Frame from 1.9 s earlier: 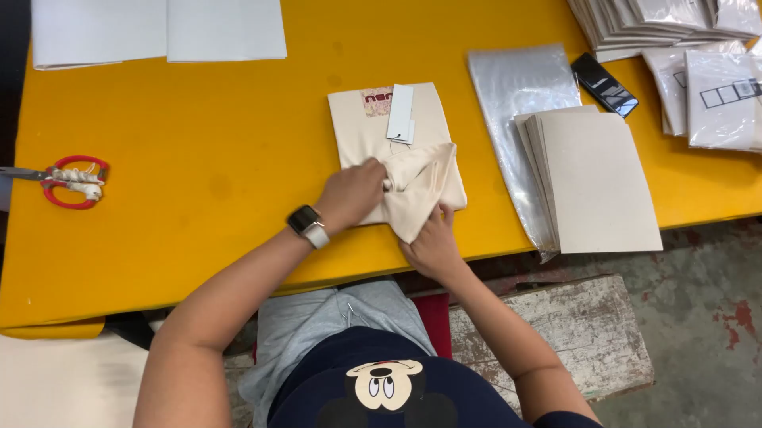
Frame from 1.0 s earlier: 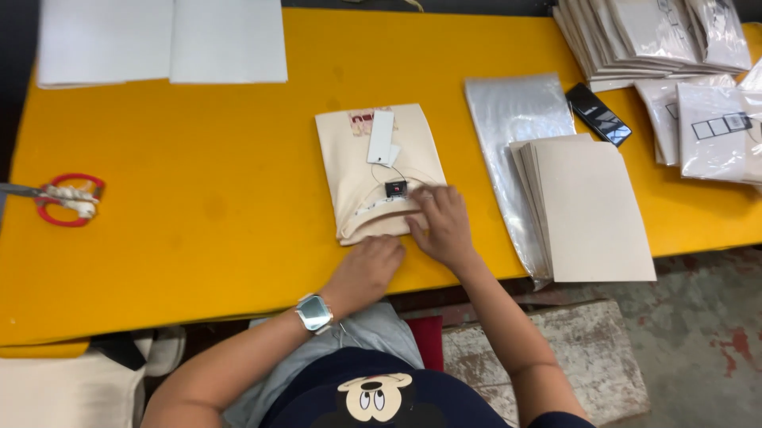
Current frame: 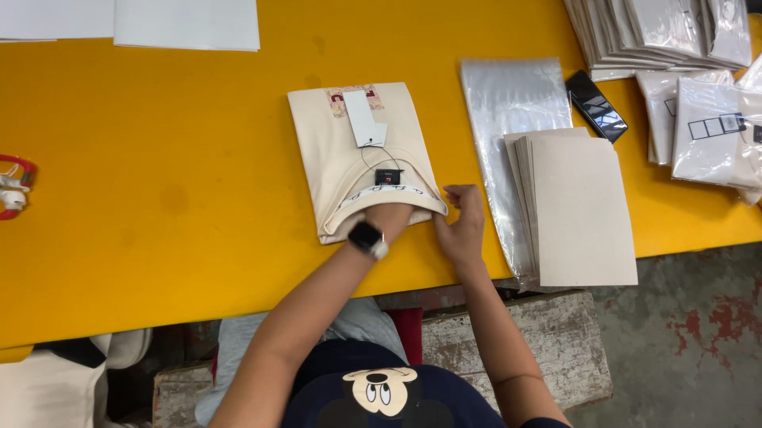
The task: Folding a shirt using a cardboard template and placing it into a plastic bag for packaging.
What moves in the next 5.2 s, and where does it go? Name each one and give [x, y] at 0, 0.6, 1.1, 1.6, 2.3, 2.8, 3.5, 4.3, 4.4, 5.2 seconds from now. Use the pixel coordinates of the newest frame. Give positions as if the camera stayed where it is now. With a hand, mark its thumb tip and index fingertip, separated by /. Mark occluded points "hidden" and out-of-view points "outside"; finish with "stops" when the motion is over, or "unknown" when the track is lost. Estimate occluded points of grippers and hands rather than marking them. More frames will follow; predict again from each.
cream folded T-shirt with hang tags: [363, 159] [365, 158] [364, 156] [367, 158] [358, 167] [377, 162] [406, 182] stops
white tissue paper sheet: [187, 21] [187, 21] [187, 21] [187, 21] [187, 21] [187, 21] [187, 21] outside outside outside
left hand: [414, 219]/[408, 211] [392, 250]/[390, 238] [324, 234]/[328, 233] [324, 237]/[327, 234] [350, 218]/[334, 176] [385, 223]/[386, 199] [229, 38]/[244, 9] [192, 64]/[201, 44] [173, 34]/[174, 8] outside/[143, 1]
right hand: [438, 206]/[446, 190] [430, 236]/[421, 231] [332, 193]/[334, 182] [347, 235]/[350, 230] [414, 211]/[407, 176] [432, 223]/[413, 218] [434, 213]/[446, 193] stops

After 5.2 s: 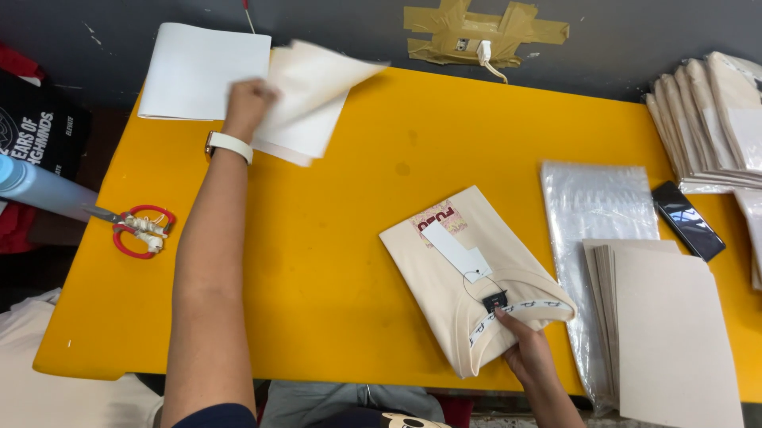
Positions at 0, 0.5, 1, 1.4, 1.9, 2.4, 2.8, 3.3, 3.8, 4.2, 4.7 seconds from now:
cream folded T-shirt with hang tags: [474, 276] [475, 278] [477, 279] [559, 329] [463, 323] [450, 306] [427, 294] [422, 294] [410, 300] stops
white tissue paper sheet: [310, 93] [330, 125] [239, 48] [335, 275] [355, 291] [350, 268] [348, 260] [348, 260] [337, 253] [380, 282] [382, 286]
white tissue paper sheet: [293, 141] [353, 126] stops
left hand: [278, 94]/[271, 100] [306, 129]/[305, 133] outside [321, 188]/[321, 195] [405, 254]/[399, 243] [349, 277]/[356, 255] [337, 272]/[354, 252] [336, 277]/[354, 252] [299, 248]/[283, 234] [419, 297]/[418, 303] [415, 341]/[419, 334]
right hand: [498, 311]/[513, 294] [499, 312]/[511, 290] [500, 316]/[514, 293] [596, 382]/[593, 323] [498, 350]/[503, 332] [491, 328]/[492, 298] [467, 312]/[469, 292] [456, 314]/[475, 289] [421, 293]/[434, 276] [447, 282]/[452, 284] [404, 310]/[396, 283]

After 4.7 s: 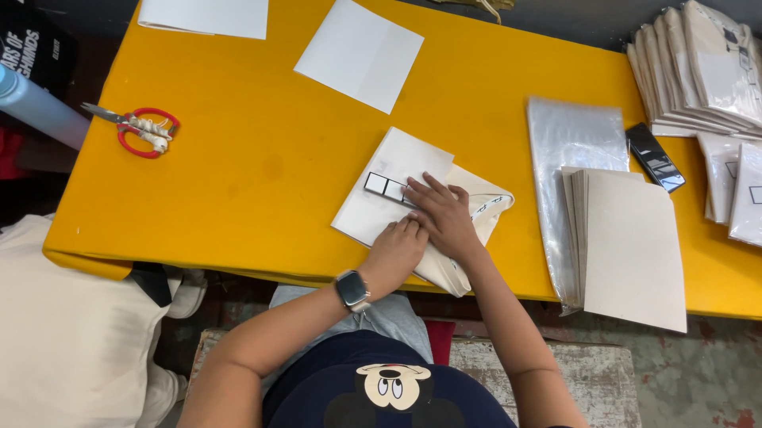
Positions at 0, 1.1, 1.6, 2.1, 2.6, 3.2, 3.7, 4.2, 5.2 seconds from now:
cream folded T-shirt with hang tags: [420, 210] [425, 210] [431, 205] [423, 207] [416, 194] [392, 200] stops
white tissue paper sheet: [389, 190] [399, 193] [405, 181] [394, 192] [394, 169] [385, 164] stops
clear plastic bag: [576, 157] [576, 157] [581, 152] [487, 81] [355, 40] [349, 42] [400, 35] [389, 63] [393, 61]
left hand: [418, 240]/[422, 235] [402, 181]/[391, 153] [542, 128]/[546, 131] [411, 50]/[413, 46] [382, 103]/[375, 76] [351, 101]/[357, 103] [354, 80]/[362, 81] [335, 125]/[334, 123] [350, 107]/[348, 90]
right hand: [409, 211]/[402, 191] [404, 223]/[408, 197] [425, 216]/[423, 175] [407, 218]/[407, 195] [393, 196]/[405, 174] [421, 126]/[418, 73] [441, 103]/[443, 101] [431, 157]/[427, 153] [435, 116]/[437, 107]

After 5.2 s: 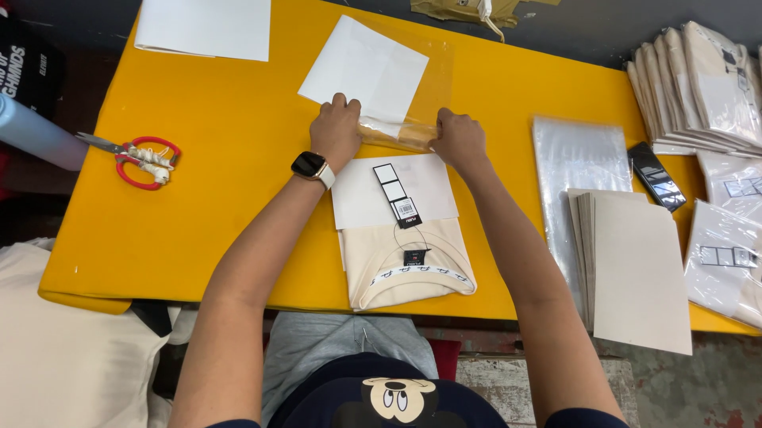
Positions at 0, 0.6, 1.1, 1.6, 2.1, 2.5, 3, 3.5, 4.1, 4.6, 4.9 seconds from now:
cream folded T-shirt with hang tags: [401, 231] [401, 231] [401, 231] [401, 231] [401, 231] [401, 231] [401, 231] [394, 222] [397, 184] [399, 184] [404, 232]
white tissue paper sheet: [394, 191] [394, 191] [394, 191] [394, 191] [394, 191] [394, 191] [394, 191] [384, 182] [386, 148] [369, 159] [371, 249]
clear plastic bag: [401, 93] [407, 81] [397, 103] [388, 122] [378, 164] [396, 198] [395, 211] [399, 225] [412, 220] [425, 207] [427, 221]
left hand: [355, 135]/[354, 118] [360, 120]/[366, 118] [330, 151]/[332, 155] [322, 185]/[322, 188] [341, 247]/[344, 246] [361, 277]/[366, 274] [430, 304]/[446, 288] [433, 334]/[456, 314] [453, 332]/[476, 316] [319, 183]/[314, 150] [339, 248]/[337, 209]
right hand: [440, 142]/[443, 133] [440, 135]/[435, 127] [426, 194]/[424, 173] [426, 198]/[418, 175] [454, 227]/[442, 208] [440, 311]/[451, 249] [449, 332]/[444, 320] [437, 277]/[421, 277] [430, 229]/[408, 209] [577, 276]/[548, 259] [555, 255]/[568, 235]

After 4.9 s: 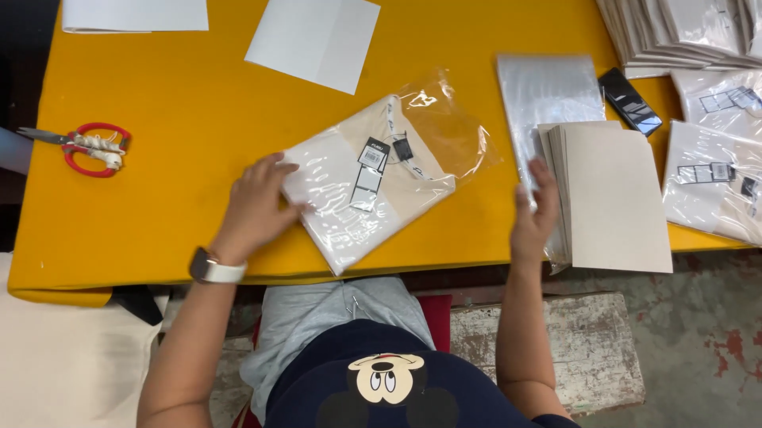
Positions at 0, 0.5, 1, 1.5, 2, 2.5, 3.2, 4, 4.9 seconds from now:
cream folded T-shirt with hang tags: [369, 184] [392, 202] [390, 196] [338, 167] [327, 144] stops
white tissue paper sheet: [341, 207] [394, 238] [394, 234] [296, 168] [292, 119] stops
clear plastic bag: [391, 169] [389, 178] [388, 174] [365, 165] [352, 161] [351, 162] [352, 165] [349, 164] [340, 160]
left hand: [304, 208]/[297, 169] [378, 173]/[358, 138] [387, 160]/[383, 129] [311, 155]/[344, 114] [372, 294]/[417, 258] [431, 260]/[437, 243] [429, 270]/[438, 252] [431, 268]/[441, 253] [381, 201]/[380, 172]
right hand: [519, 182]/[531, 160] [436, 160]/[435, 132] [408, 160]/[404, 126] [509, 136]/[511, 132] [431, 229]/[446, 235] [397, 240]/[393, 203] [390, 202]/[376, 173] [365, 187]/[365, 165] [395, 215]/[380, 183]

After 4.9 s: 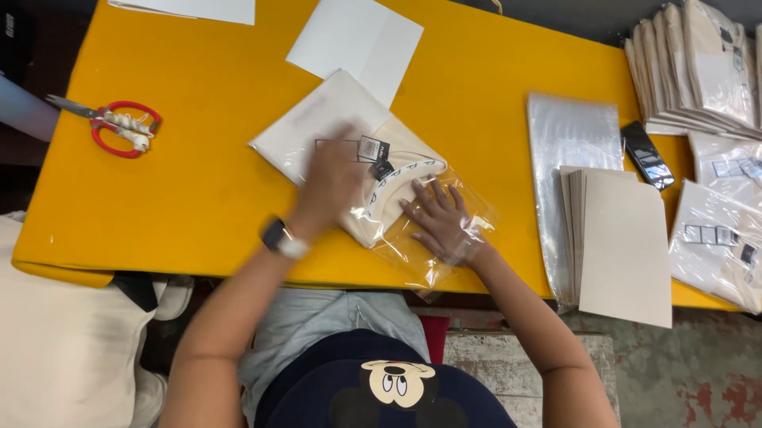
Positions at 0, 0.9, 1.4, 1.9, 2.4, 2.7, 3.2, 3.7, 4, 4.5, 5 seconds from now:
cream folded T-shirt with hang tags: [349, 156] [349, 156] [345, 154] [344, 187] [360, 199] [358, 197] [343, 184] [343, 170] [346, 166] [346, 166] [360, 167]
white tissue paper sheet: [318, 127] [318, 127] [315, 126] [318, 208] [351, 235] [351, 232] [317, 210] [309, 146] [321, 136] [321, 136] [339, 138]
left hand: [403, 223]/[405, 193] [351, 158]/[349, 127] [310, 146]/[306, 115] [311, 230]/[291, 220] [373, 205]/[367, 166] [310, 124]/[300, 129] [357, 108]/[348, 77] [373, 277]/[395, 235] [408, 295]/[421, 283] [417, 352]/[441, 300] [304, 153]/[284, 117]
right hand: [410, 236]/[399, 201] [379, 204]/[375, 165] [384, 192]/[390, 152] [530, 202]/[534, 187] [380, 193]/[386, 160] [434, 157]/[444, 161] [433, 186]/[439, 190] [478, 248]/[484, 251] [440, 295]/[447, 303] [378, 237]/[368, 201] [382, 236]/[363, 231]

